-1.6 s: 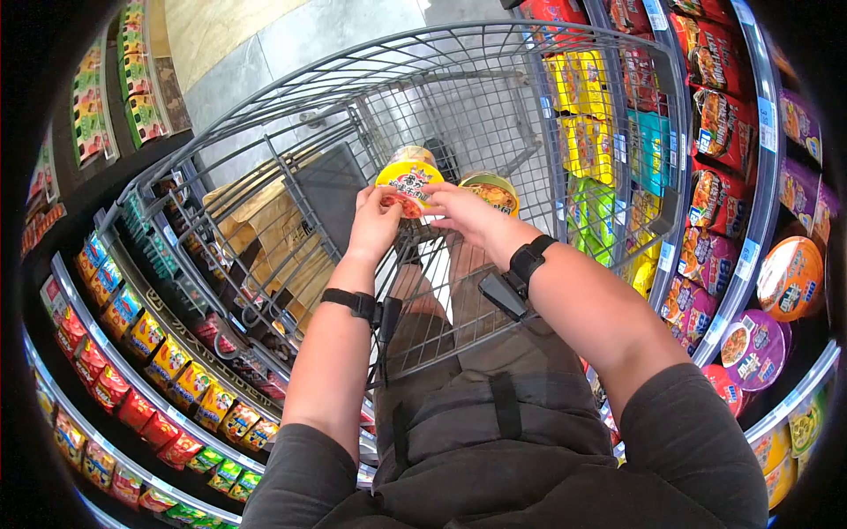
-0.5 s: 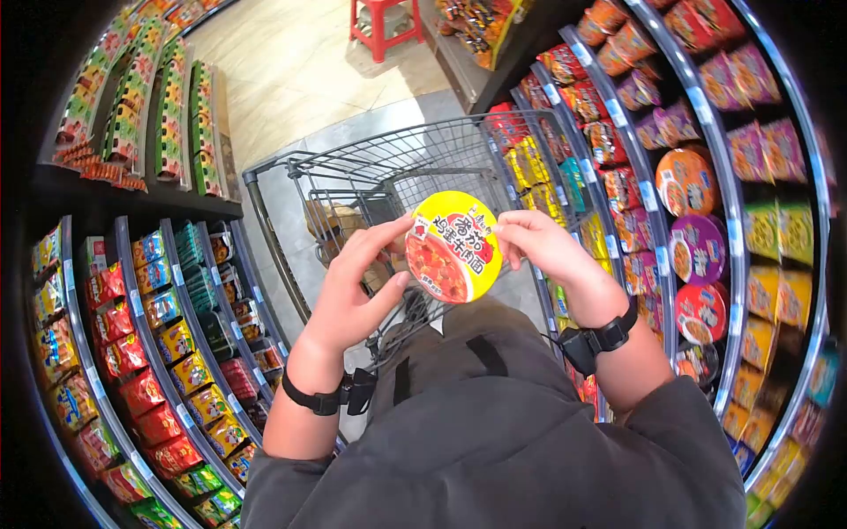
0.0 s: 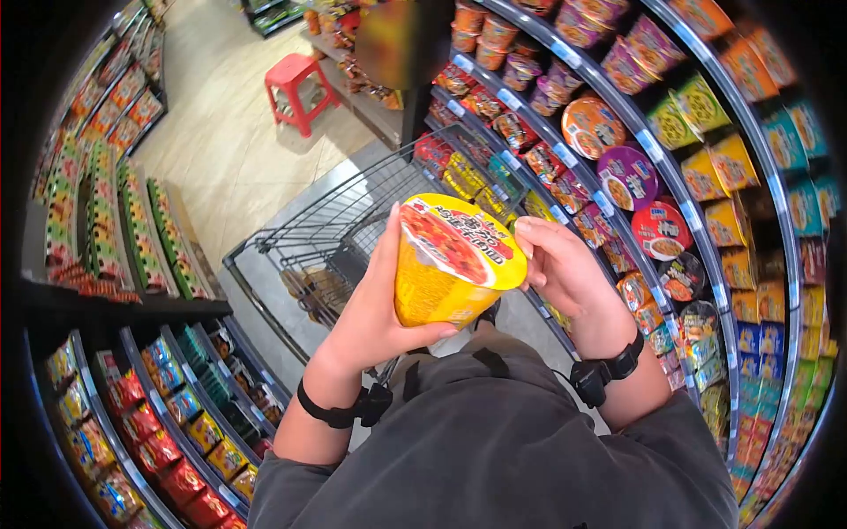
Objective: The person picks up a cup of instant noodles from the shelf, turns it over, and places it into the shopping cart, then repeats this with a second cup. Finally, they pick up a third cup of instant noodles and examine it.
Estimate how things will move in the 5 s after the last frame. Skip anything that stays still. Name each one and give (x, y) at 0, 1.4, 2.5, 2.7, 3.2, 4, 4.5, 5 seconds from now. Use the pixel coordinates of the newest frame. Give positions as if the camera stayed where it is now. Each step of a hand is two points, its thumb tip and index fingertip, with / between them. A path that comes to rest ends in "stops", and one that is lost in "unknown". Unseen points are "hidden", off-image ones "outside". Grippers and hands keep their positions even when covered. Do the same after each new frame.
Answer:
yellow tomato noodle cup with red and yellow lid: (453, 264) (725, 333) (764, 255) (761, 243) (752, 231) (747, 224) (753, 218) (753, 218)
left hand: (455, 332)/(396, 209) (724, 331)/(721, 293) (749, 276)/(760, 229) (748, 260)/(756, 217) (744, 239)/(748, 204) (736, 219)/(747, 198) (737, 241)/(753, 212) (708, 274)/(709, 272)
right hand: (524, 223)/(528, 251) (719, 364)/(716, 328) (759, 283)/(765, 268) (760, 266)/(766, 254) (757, 253)/(764, 245) (756, 254)/(763, 241) (756, 310)/(760, 296) (719, 348)/(719, 345)

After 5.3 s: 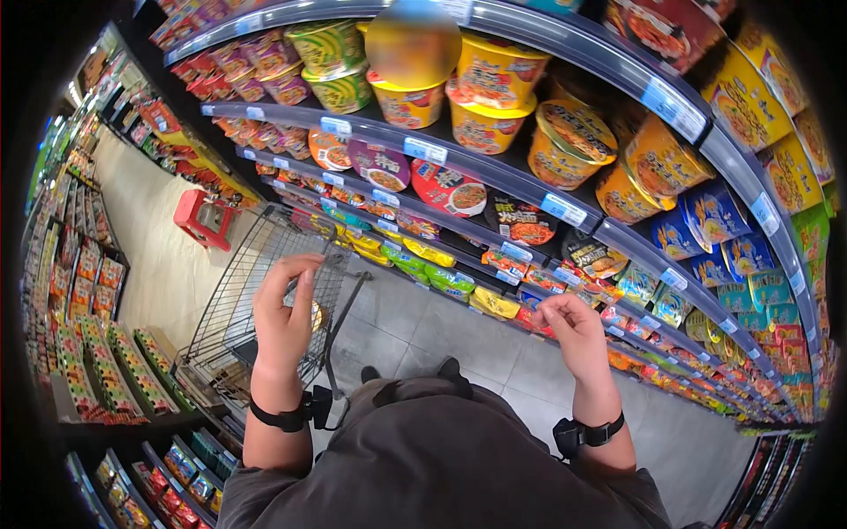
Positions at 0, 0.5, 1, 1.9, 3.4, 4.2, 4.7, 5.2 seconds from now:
golden beef noodle cup with black lettering: hidden (305, 316) (305, 316) (305, 316) (274, 316) (172, 350) (176, 367) (253, 340)
left hand: (308, 271)/(313, 268) (190, 367)/(189, 363) (163, 420)/(162, 419) (191, 359)/(186, 358) (258, 326)/(259, 323) (178, 381)/(150, 350) (196, 400)/(150, 345) (256, 378)/(232, 288)
right hand: (547, 308)/(541, 309) (348, 333)/(347, 333) (217, 366)/(213, 363) (235, 292)/(233, 288) (281, 307)/(291, 308) (186, 321)/(193, 333) (192, 349)/(198, 370) (289, 343)/(293, 362)

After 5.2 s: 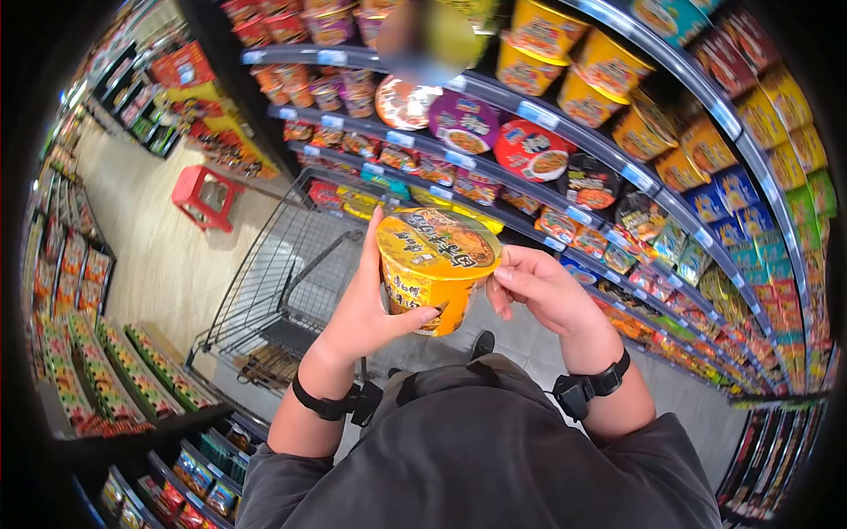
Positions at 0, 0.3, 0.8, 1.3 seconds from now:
golden beef noodle cup with black lettering: (435, 268) (596, 235) (706, 193) (716, 166)
left hand: (439, 316)/(381, 212) (579, 277)/(536, 173) (694, 229)/(652, 132) (692, 202)/(671, 112)
right hand: (501, 262)/(496, 286) (612, 257)/(606, 263) (697, 256)/(694, 218) (708, 221)/(706, 181)

